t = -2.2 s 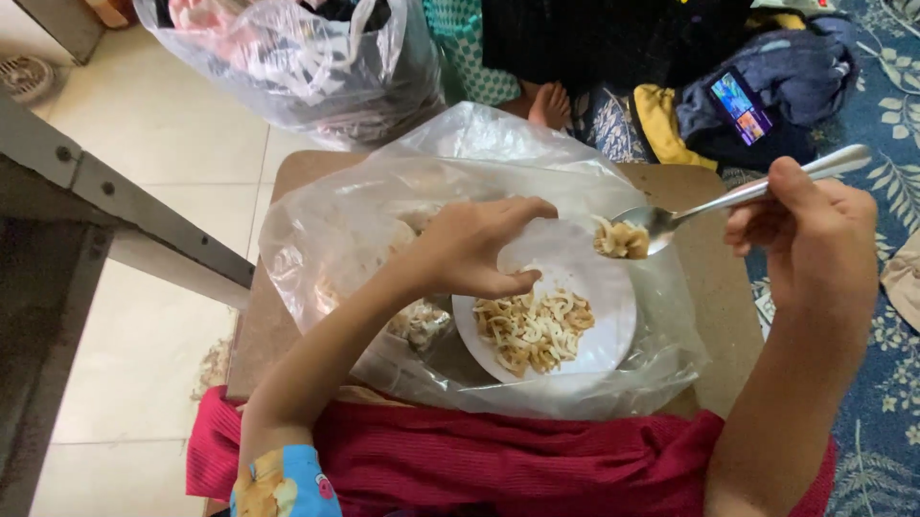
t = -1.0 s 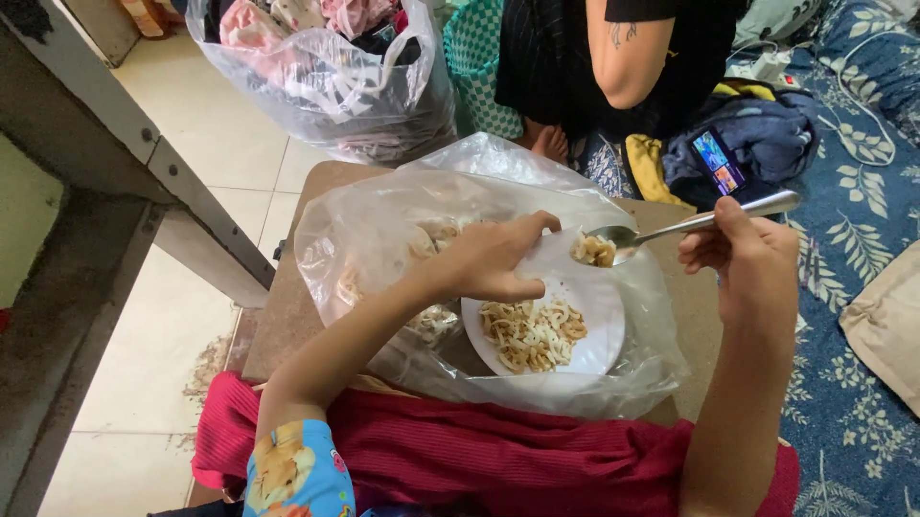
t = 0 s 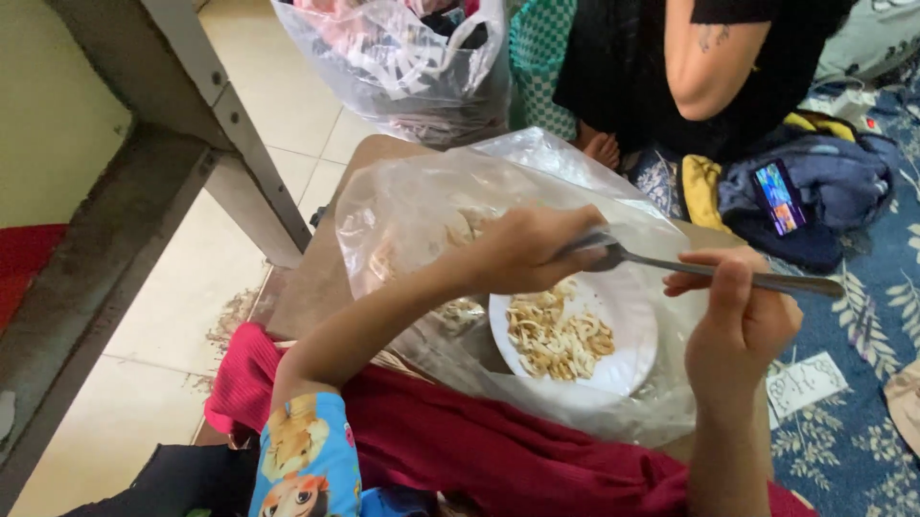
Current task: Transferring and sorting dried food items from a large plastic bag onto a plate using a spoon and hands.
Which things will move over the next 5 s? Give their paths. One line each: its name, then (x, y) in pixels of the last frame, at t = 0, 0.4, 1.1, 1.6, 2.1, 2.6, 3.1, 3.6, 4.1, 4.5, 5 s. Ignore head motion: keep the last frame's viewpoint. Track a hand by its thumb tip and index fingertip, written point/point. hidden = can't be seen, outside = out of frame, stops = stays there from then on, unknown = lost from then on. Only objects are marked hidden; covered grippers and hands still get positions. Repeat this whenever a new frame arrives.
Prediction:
metal spoon: (676, 267) (545, 26) outside outside outside outside outside (462, 62) (644, 162) (637, 120) (623, 86)
small clear plastic pouch: (568, 258) (475, 93) (458, 56) (430, 42) (450, 38) (452, 38) (458, 46) (431, 112) (548, 211) (545, 199) (543, 161)
small clear plastic pouch with dried food: hidden hidden hidden hidden hidden (473, 238) (514, 215) (615, 199) (609, 211) (606, 197) (621, 165)
left hand: (599, 257)/(593, 236) (479, 84)/(476, 107) (456, 45)/(457, 78) (425, 36)/(433, 50) (448, 36)/(446, 58) (448, 33)/(453, 50) (458, 41)/(456, 55) (456, 73)/(465, 91) (553, 203)/(575, 203) (578, 168)/(586, 178) (566, 141)/(588, 137)
right hand: (740, 260)/(687, 258) (560, 211)/(538, 207) (510, 207)/(505, 211) (483, 230)/(491, 237) (463, 262)/(440, 259) (454, 241)/(450, 226) (514, 213)/(528, 214) (606, 208)/(610, 211) (589, 225)/(601, 215) (581, 223)/(591, 216) (593, 222)/(609, 203)

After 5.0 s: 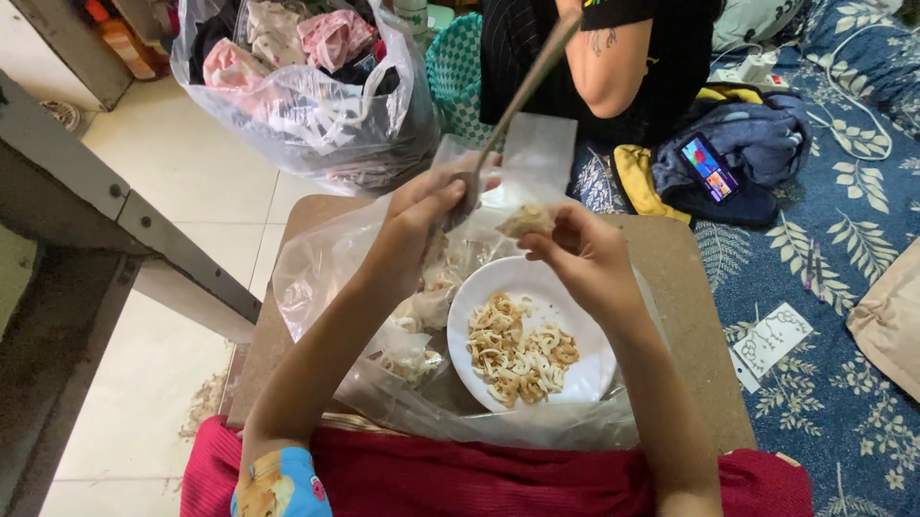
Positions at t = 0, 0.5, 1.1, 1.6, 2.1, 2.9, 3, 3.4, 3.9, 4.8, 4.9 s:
metal spoon: (507, 118) (486, 104) (517, 125) (530, 140) (530, 141) (503, 117) (503, 117) (475, 101) (464, 114) (443, 123) (445, 118)
small clear plastic pouch: (453, 201) (439, 192) (455, 206) (462, 212) (463, 205) (442, 192) (441, 194) (419, 184) (410, 185) (394, 176) (392, 173)
small clear plastic pouch with dried food: (535, 184) (597, 168) (614, 167) (629, 166) (666, 164) (594, 184) (583, 196) (500, 241) (486, 254) (442, 264) (438, 260)
left hand: (468, 179)/(490, 169) (444, 177)/(461, 176) (468, 196)/(480, 196) (476, 201)/(487, 198) (475, 197)/(486, 197) (449, 182)/(461, 188) (450, 180)/(461, 187) (426, 170)/(438, 182) (423, 172)/(437, 184) (405, 169)/(424, 175) (406, 167)/(421, 175)
right hand: (522, 243)/(533, 221) (569, 220)/(583, 208) (578, 223)/(595, 205) (598, 244)/(619, 213) (627, 227)/(641, 202) (576, 244)/(580, 217) (565, 252)/(570, 224) (492, 277)/(496, 257) (480, 292)/(475, 256) (439, 270)/(446, 256) (439, 267)/(447, 257)

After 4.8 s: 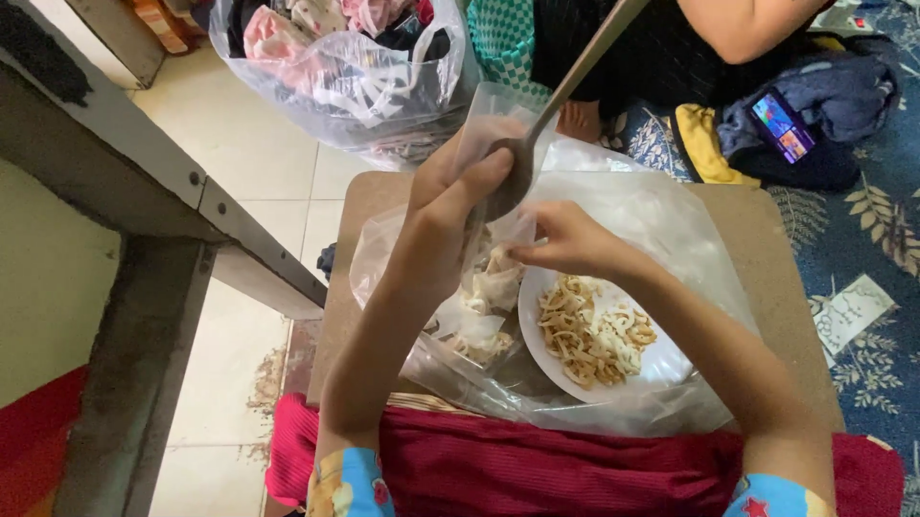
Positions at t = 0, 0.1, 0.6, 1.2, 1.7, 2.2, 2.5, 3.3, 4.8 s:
metal spoon: (555, 103) (560, 99) (568, 87) (581, 110) (652, 152) (710, 255) (806, 255) (779, 260) (627, 265)
small clear plastic pouch: (494, 165) (495, 163) (499, 164) (511, 181) (564, 205) (599, 280) (600, 273) (590, 286) (581, 277)
small clear plastic pouch with dried food: (506, 247) (501, 242) (499, 255) (499, 266) hidden hidden hidden hidden hidden
left hand: (508, 158)/(528, 163) (512, 156)/(527, 164) (515, 147)/(531, 139) (526, 161)/(545, 153) (574, 190)/(583, 192) (628, 268)/(627, 258) (626, 260)/(619, 264) (600, 316)/(620, 268) (592, 303)/(614, 246)
right hand: (504, 254)/(510, 238) (503, 250)/(510, 239) (468, 250)/(468, 226) (495, 250)/(486, 238) (686, 227)/(672, 165) (719, 249)/(683, 243) (821, 243)/(775, 240) (787, 250)/(757, 245) (616, 259)/(611, 277)

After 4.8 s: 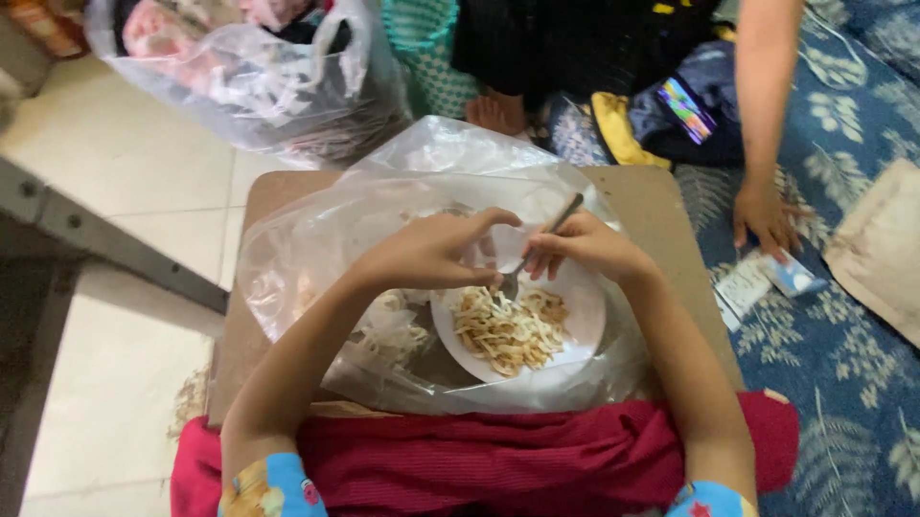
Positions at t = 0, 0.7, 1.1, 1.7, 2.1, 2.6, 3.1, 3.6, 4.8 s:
metal spoon: (540, 244) (572, 225) (607, 207) (622, 190) (624, 190) (609, 200) (602, 218) (609, 248) (539, 252)
left hand: (499, 283)/(519, 225) (491, 259)/(483, 240) (510, 247)/(503, 241) (520, 251)/(508, 252) (523, 271)/(515, 249) (516, 253)/(506, 250) (521, 245)/(511, 245) (513, 237)/(514, 236) (515, 241)/(505, 238)
right hand: (530, 240)/(528, 257) (574, 207)/(565, 227) (618, 186)/(600, 203) (640, 168)/(619, 187) (643, 164)/(620, 188) (624, 176)/(602, 200) (598, 202)/(583, 221) (594, 238)/(591, 237) (534, 248)/(534, 262)

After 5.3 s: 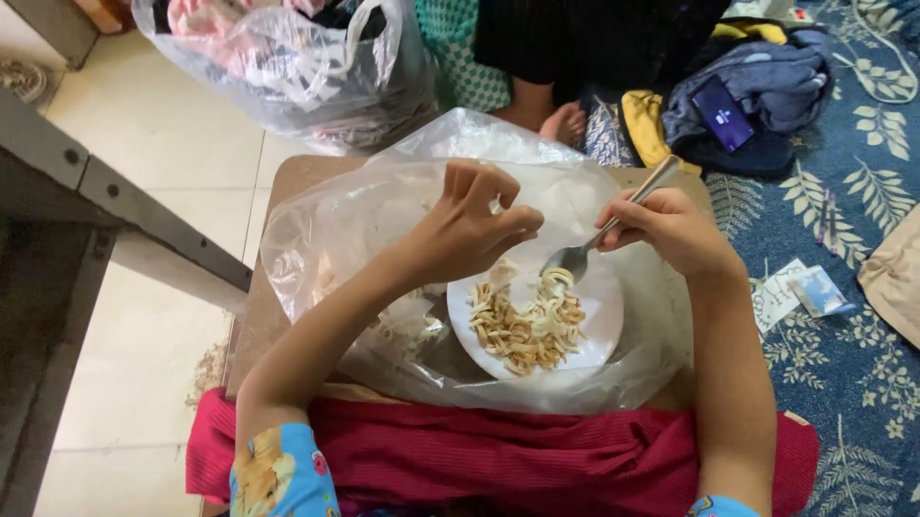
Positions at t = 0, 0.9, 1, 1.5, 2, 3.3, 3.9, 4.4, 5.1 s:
metal spoon: (609, 223) (667, 184) (660, 187) (657, 194) (665, 198) (670, 199) (662, 203) (670, 199) (697, 192)
small clear plastic pouch: (510, 256) (516, 265) (518, 264) (518, 268) (539, 275) (531, 272) (509, 264) (509, 264) (518, 261)
left hand: (535, 232)/(522, 231) (534, 237)/(520, 238) (536, 240)/(522, 240) (535, 245)/(527, 245) (538, 257)/(530, 250) (539, 278)/(531, 258) (508, 286)/(520, 232) (508, 268)/(515, 244) (510, 249)/(518, 241)
right hand: (617, 204)/(600, 218) (694, 163)/(666, 176) (687, 164)/(659, 179) (679, 167)/(654, 187) (685, 169)/(662, 191) (688, 169)/(665, 191) (679, 173)/(658, 197) (692, 165)/(667, 189) (724, 158)/(692, 184)

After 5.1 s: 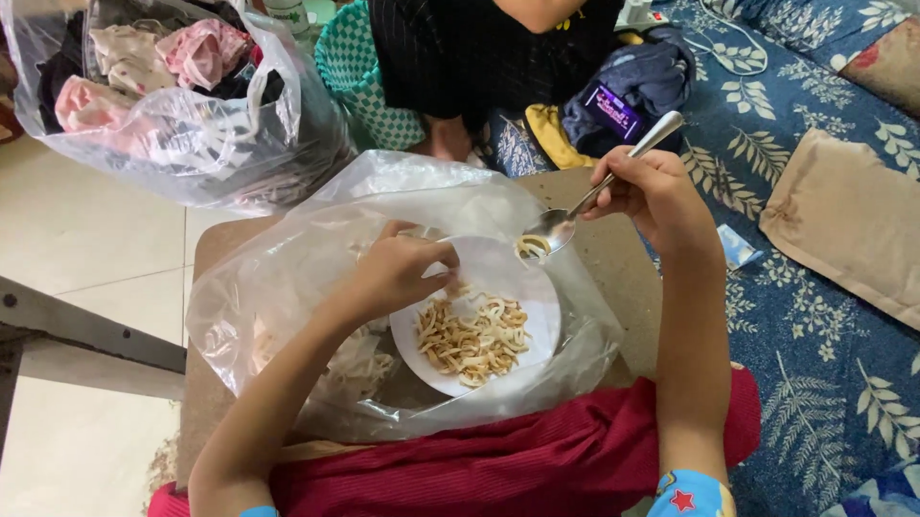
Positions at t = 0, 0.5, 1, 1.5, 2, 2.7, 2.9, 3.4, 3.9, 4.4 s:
metal spoon: (597, 190) (582, 195) (554, 206) (534, 226) (497, 263) (513, 268) (505, 287) (513, 270) (535, 264) (654, 255)
small clear plastic pouch: (459, 284) (449, 283) (458, 284) (470, 281) (468, 283) (463, 287) (458, 286) (458, 310) (462, 303) (443, 288)
left hand: (449, 275)/(454, 266) (450, 277)/(455, 263) (458, 279)/(460, 270) (471, 282)/(477, 262) (475, 285)/(474, 271) (480, 273)/(478, 270) (471, 269)/(469, 266) (485, 292)/(482, 286) (483, 292)/(480, 282) (461, 258)/(460, 257)
right hand: (610, 156)/(591, 183) (594, 163)/(579, 188) (559, 180)/(545, 202) (524, 213)/(517, 229) (493, 260)/(486, 266) (495, 265)/(487, 263) (491, 290)/(492, 282) (495, 266)/(485, 278) (519, 253)/(518, 272) (673, 243)/(643, 235)

